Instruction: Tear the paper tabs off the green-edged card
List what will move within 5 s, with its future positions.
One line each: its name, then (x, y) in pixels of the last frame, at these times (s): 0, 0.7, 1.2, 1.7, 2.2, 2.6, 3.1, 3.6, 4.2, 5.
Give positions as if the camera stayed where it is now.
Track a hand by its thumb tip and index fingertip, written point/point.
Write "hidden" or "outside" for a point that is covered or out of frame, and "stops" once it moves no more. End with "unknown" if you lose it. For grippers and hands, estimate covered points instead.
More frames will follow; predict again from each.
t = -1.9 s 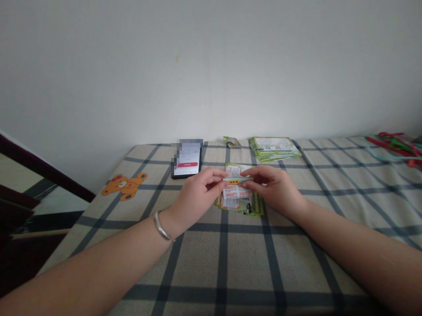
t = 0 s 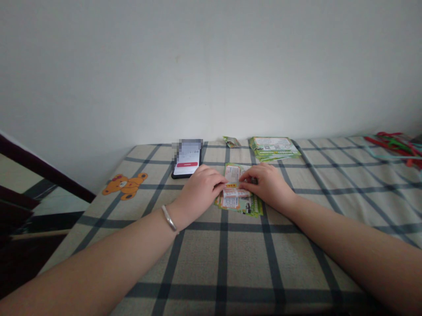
left hand: (226, 186)/(226, 186) (227, 187)/(225, 188) (223, 190)/(227, 191) (222, 192)/(226, 193) (216, 197)/(225, 197) (211, 203)/(225, 202) (212, 207)/(229, 204) (212, 206)/(225, 203) (219, 208)/(226, 208) (216, 209)/(224, 207)
right hand: (240, 185)/(241, 183) (239, 185)/(239, 183) (243, 180)/(240, 182) (238, 200)/(231, 197) (238, 201)/(232, 199) (238, 202)/(231, 201) (239, 203)/(232, 201) (240, 203)/(229, 201) (238, 204)/(231, 203) (248, 202)/(240, 206)

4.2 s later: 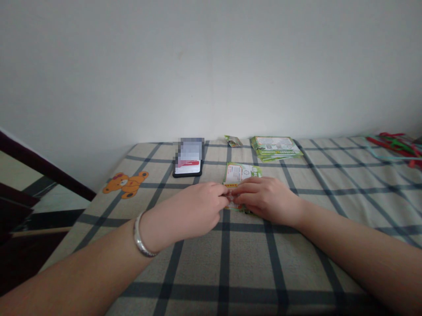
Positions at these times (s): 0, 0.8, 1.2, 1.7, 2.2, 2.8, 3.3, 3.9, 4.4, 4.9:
left hand: (221, 209)/(228, 209) (218, 210)/(226, 208) (218, 208)/(229, 205) (214, 203)/(230, 208) (217, 202)/(231, 208) (226, 195)/(223, 195) (224, 196)/(232, 182) (225, 192)/(237, 180) (233, 195)/(239, 181) (227, 196)/(231, 190)
right hand: (241, 205)/(233, 203) (251, 203)/(243, 207) (259, 202)/(248, 206) (265, 202)/(254, 206) (261, 199)/(253, 204) (247, 198)/(242, 186) (245, 198)/(238, 182) (250, 185)/(241, 178) (254, 182)/(247, 183) (255, 186)/(248, 190)

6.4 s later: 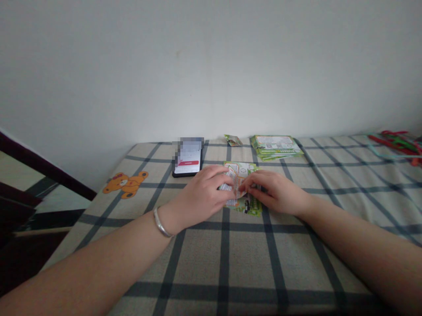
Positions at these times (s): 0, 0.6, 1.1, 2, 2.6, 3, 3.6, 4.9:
left hand: (230, 198)/(236, 196) (230, 202)/(237, 203) (230, 201)/(238, 203) (228, 203)/(240, 205) (228, 205)/(241, 201) (229, 205)/(240, 199) stops
right hand: (250, 190)/(244, 193) (249, 188)/(247, 190) (254, 187)/(249, 184) (248, 185)/(250, 187) (245, 185)/(250, 187) (245, 187)/(247, 188) (247, 192)/(243, 190) (246, 193)/(242, 192)

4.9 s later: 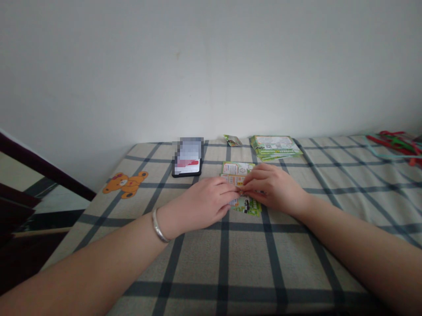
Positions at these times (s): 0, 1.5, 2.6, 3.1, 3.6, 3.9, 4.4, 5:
left hand: (231, 206)/(242, 198) (231, 206)/(240, 203) (230, 207)/(241, 203) (231, 207)/(239, 205) (232, 208)/(242, 199) (233, 207)/(243, 198) (235, 202)/(231, 198) (230, 192)/(232, 193)
right hand: (245, 193)/(241, 192) (249, 198)/(245, 199) (260, 186)/(259, 189) (260, 185)/(259, 188) (253, 184)/(250, 184) (254, 184)/(255, 187) (247, 191)/(247, 191) (246, 194)/(242, 190)

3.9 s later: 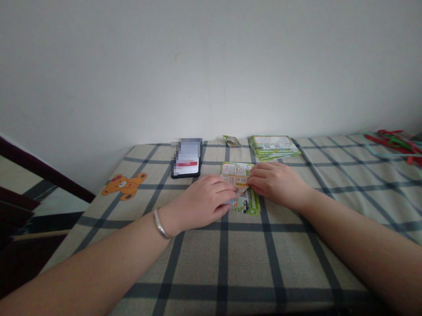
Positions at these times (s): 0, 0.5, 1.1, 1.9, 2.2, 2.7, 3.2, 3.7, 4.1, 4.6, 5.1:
left hand: (232, 207)/(241, 198) (233, 202)/(230, 198) (228, 193)/(231, 193) (223, 191)/(229, 181) (224, 187)/(225, 166) (222, 187)/(230, 173) (231, 204)/(243, 200) (230, 206)/(241, 198) (229, 204)/(240, 193) (229, 204)/(238, 196) (229, 205)/(239, 199)
right hand: (252, 184)/(253, 187) (245, 192)/(245, 191) (244, 195)/(240, 190) (250, 180)/(247, 180) (248, 180)/(244, 178) (246, 182)/(243, 175) (247, 180)/(240, 173) (256, 178)/(248, 182) (260, 186)/(246, 186) (256, 190)/(246, 191) (253, 194)/(244, 199)

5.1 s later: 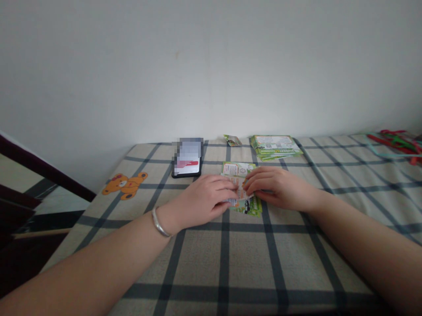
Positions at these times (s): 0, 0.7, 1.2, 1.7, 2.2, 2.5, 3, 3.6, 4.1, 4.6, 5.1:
right hand: (255, 194)/(246, 199) (251, 188)/(246, 190) (247, 185)/(245, 188) (245, 185)/(246, 189) (246, 186)/(242, 184) (246, 190)/(244, 189) (247, 191)/(240, 190) (247, 191)/(244, 191) (247, 192)/(246, 193) (248, 197)/(246, 199) (248, 200)/(249, 204)

